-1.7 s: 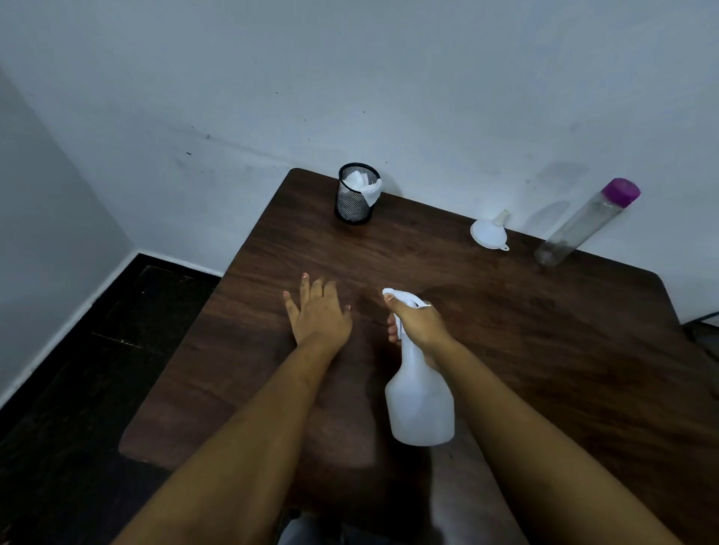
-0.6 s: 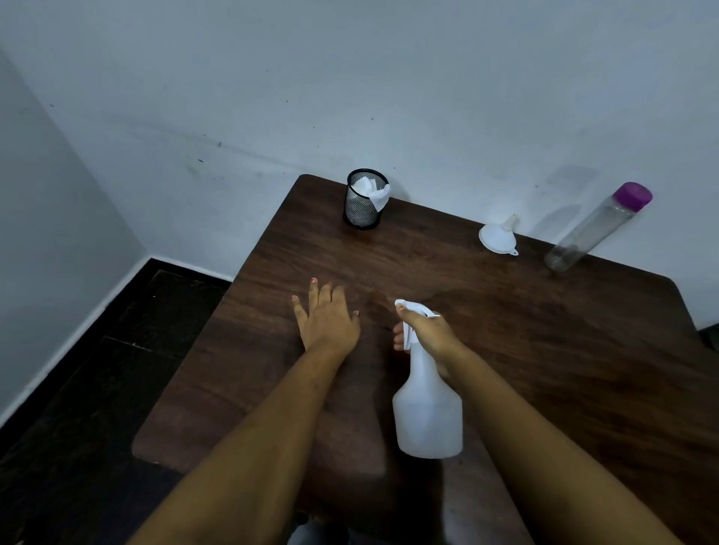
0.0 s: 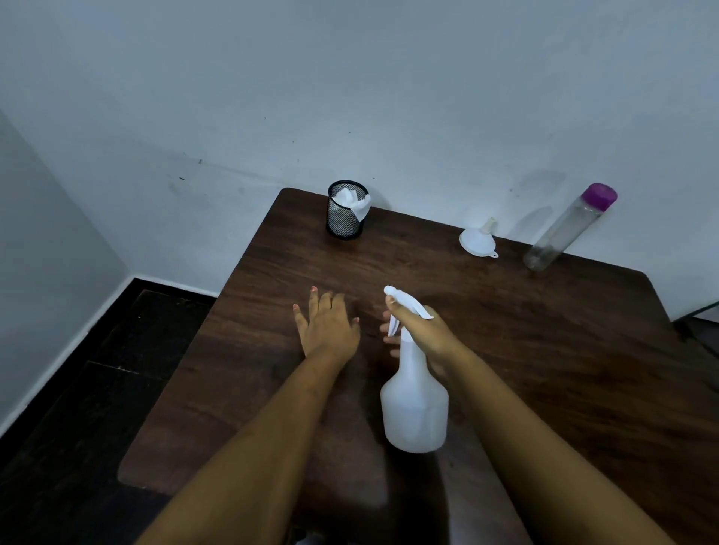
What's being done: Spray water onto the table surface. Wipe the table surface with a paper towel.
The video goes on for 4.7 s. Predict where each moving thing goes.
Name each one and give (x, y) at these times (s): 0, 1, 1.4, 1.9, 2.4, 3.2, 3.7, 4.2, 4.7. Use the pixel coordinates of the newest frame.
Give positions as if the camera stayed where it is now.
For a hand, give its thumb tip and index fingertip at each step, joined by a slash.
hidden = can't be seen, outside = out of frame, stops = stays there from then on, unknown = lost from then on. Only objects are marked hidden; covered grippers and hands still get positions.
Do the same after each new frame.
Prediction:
white spray bottle: (413, 384) (444, 267) (445, 232) (429, 218) (433, 213) stops
white paper towel: (356, 205) (356, 205) (356, 205) (356, 205) (356, 205) (344, 197) (351, 178) (369, 176) (372, 243)
left hand: (356, 315)/(341, 288) (458, 302)/(422, 269) (457, 267)/(430, 238) (406, 252)/(401, 236) (369, 242)/(366, 229) (337, 228)/(332, 209) (340, 211)/(334, 188) (367, 191)/(368, 182) (349, 212)/(354, 213)
right hand: (388, 295)/(381, 315) (443, 224)/(448, 228) (454, 201)/(468, 185) (448, 195)/(435, 171) (440, 223)/(454, 224) (358, 196)/(347, 198) (365, 141)/(357, 148) (376, 120)/(366, 125) (358, 223)/(362, 226)

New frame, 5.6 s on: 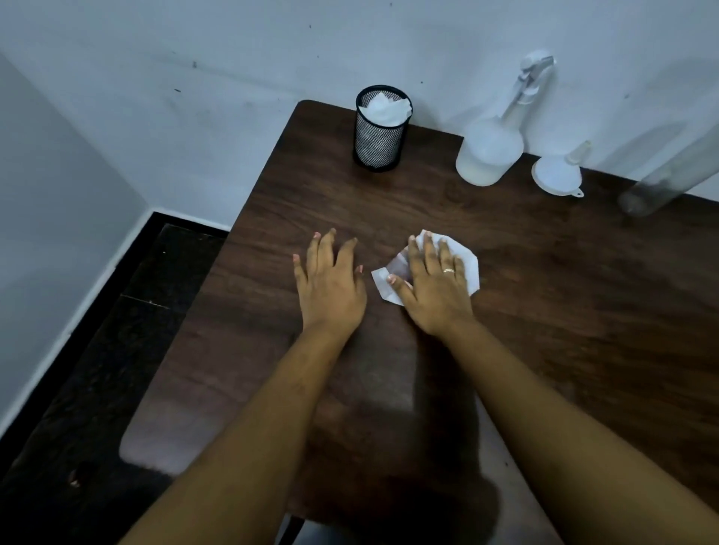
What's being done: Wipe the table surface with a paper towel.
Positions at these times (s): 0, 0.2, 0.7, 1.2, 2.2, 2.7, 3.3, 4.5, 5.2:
white paper towel: (433, 265) (406, 279) (408, 238) (406, 274) (438, 217) (320, 316) (386, 246) (357, 302) (347, 207)
left hand: (356, 263)/(350, 234) (353, 262)/(345, 234) (340, 260)/(331, 232) (326, 258)/(314, 233) (316, 261)/(302, 239) (301, 252)/(286, 231) (333, 263)/(319, 241) (341, 257)/(326, 235) (293, 256)/(273, 233)
right hand: (394, 274)/(411, 239) (354, 309)/(353, 270) (370, 246)/(376, 213) (377, 296)/(375, 258) (392, 223)/(404, 197) (292, 376)/(277, 353) (352, 268)/(344, 239) (324, 358)/(309, 340) (313, 227)/(308, 197)

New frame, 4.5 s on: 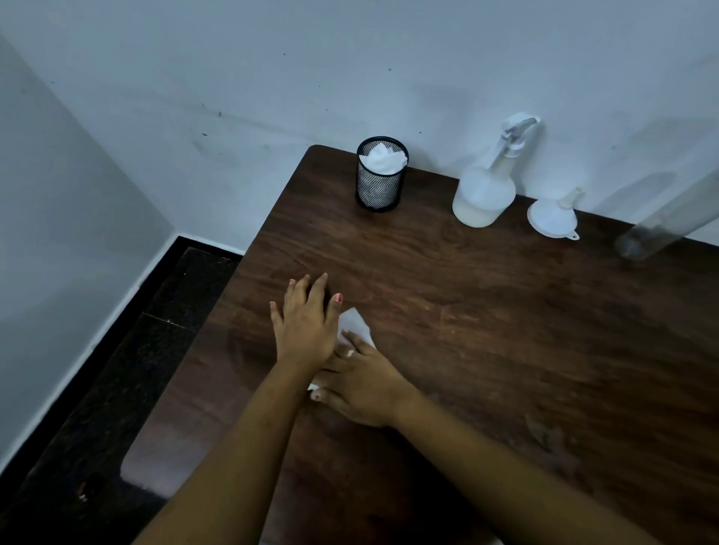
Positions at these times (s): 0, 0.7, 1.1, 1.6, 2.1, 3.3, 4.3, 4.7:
white paper towel: (349, 337) (346, 246) (305, 329) (282, 352) (484, 309) (457, 416) (574, 450) outside
left hand: (335, 294)/(323, 272) (292, 292)/(275, 269) (261, 304)/(248, 282) (246, 341)/(240, 312) (341, 369)/(340, 323) (452, 371)/(454, 330) (586, 429)/(587, 387) (642, 454)/(645, 411)
right hand: (315, 390)/(303, 371) (313, 264)/(310, 236) (289, 380)/(268, 355) (255, 417)/(245, 399) (457, 323)/(456, 290) (418, 446)/(423, 403) (529, 469)/(513, 442) outside

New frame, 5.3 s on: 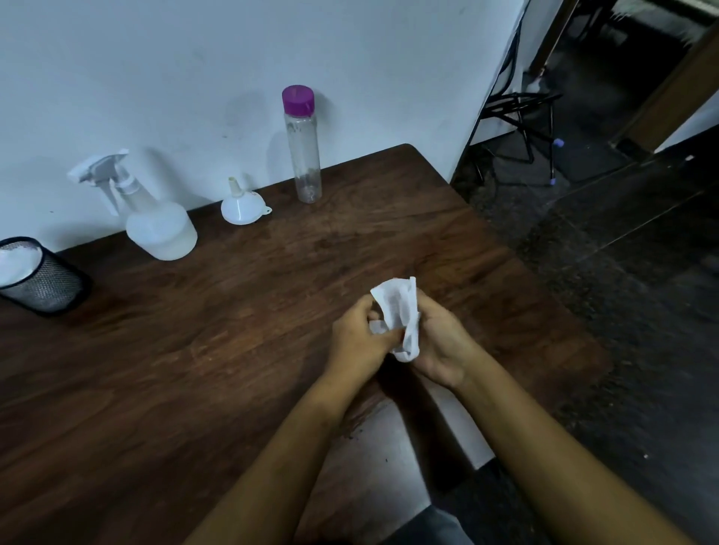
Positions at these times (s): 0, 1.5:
white paper towel: (397, 315) (643, 463)
left hand: (410, 325)/(395, 314) (607, 462)/(614, 455)
right hand: (400, 291)/(382, 292) (648, 475)/(655, 470)

